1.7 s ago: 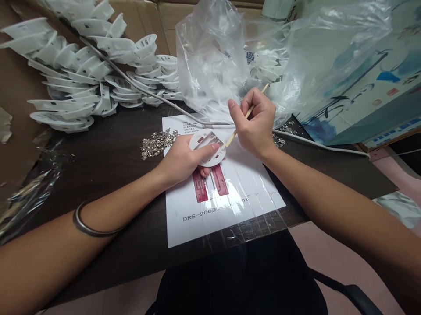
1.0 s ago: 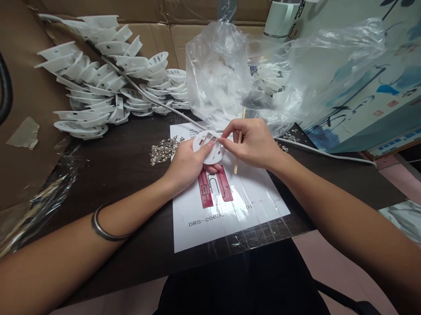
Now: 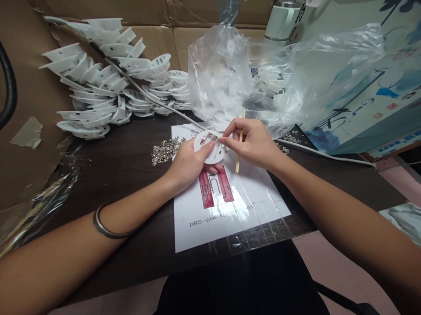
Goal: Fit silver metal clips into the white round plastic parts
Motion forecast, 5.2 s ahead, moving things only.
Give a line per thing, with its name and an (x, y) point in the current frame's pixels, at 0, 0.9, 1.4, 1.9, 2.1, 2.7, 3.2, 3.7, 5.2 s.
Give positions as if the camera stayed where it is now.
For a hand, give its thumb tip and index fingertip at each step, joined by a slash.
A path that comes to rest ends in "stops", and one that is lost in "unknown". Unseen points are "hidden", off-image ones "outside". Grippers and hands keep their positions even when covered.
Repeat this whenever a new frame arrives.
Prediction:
white round plastic part: (210, 147) (209, 151) (209, 152) (212, 154) (213, 154) (216, 157) (209, 147) (209, 147) (214, 150)
thin wooden stick: (240, 141) (238, 144) (239, 144) (240, 137) (244, 133) (245, 128) (241, 114) (257, 111) (261, 110)
left hand: (220, 142)/(220, 145) (223, 139)/(220, 149) (222, 141)/(218, 154) (222, 137)/(219, 158) (224, 139)/(221, 158) (227, 142)/(224, 159) (217, 132)/(218, 148) (219, 137)/(218, 153) (224, 142)/(223, 155)
right hand: (221, 142)/(226, 142) (218, 147)/(224, 143) (218, 151)/(226, 143) (220, 122)/(234, 131) (227, 113)/(242, 128) (228, 109)/(244, 125) (231, 115)/(239, 120) (229, 109)/(228, 132) (230, 122)/(230, 150)

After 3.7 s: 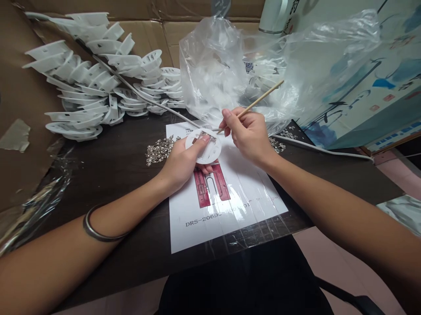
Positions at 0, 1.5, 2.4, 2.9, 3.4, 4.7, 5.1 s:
white round plastic part: (203, 146) (209, 149) (209, 151) (210, 152) (209, 157) (208, 153) (208, 153)
thin wooden stick: (250, 107) (254, 105) (246, 109) (239, 112) (222, 127) (253, 114) (254, 116)
left hand: (213, 135)/(213, 152) (219, 140)/(218, 154) (219, 140)/(215, 153) (220, 142)/(215, 156) (215, 152)/(213, 164) (218, 144)/(213, 156) (219, 145)/(214, 156)
right hand: (221, 106)/(222, 130) (221, 119)/(225, 148) (212, 124)/(228, 145) (211, 130)/(224, 150) (201, 153)/(219, 163) (222, 113)/(222, 142) (220, 117)/(221, 144)

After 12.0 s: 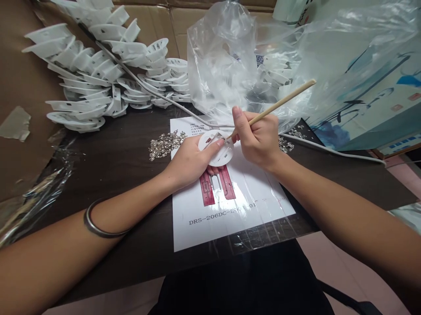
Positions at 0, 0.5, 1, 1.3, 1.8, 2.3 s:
thin wooden stick: (270, 110) (266, 112) (264, 110) (256, 112) (265, 111) (263, 111)
left hand: (228, 140)/(222, 153) (231, 145)/(223, 155) (229, 149)/(222, 157) (226, 152)/(224, 158) (229, 148)/(223, 155) (229, 150)/(226, 155)
right hand: (233, 110)/(240, 143) (231, 114)/(241, 144) (227, 117)/(241, 147) (220, 124)/(240, 151) (226, 115)/(242, 147) (226, 116)/(241, 147)

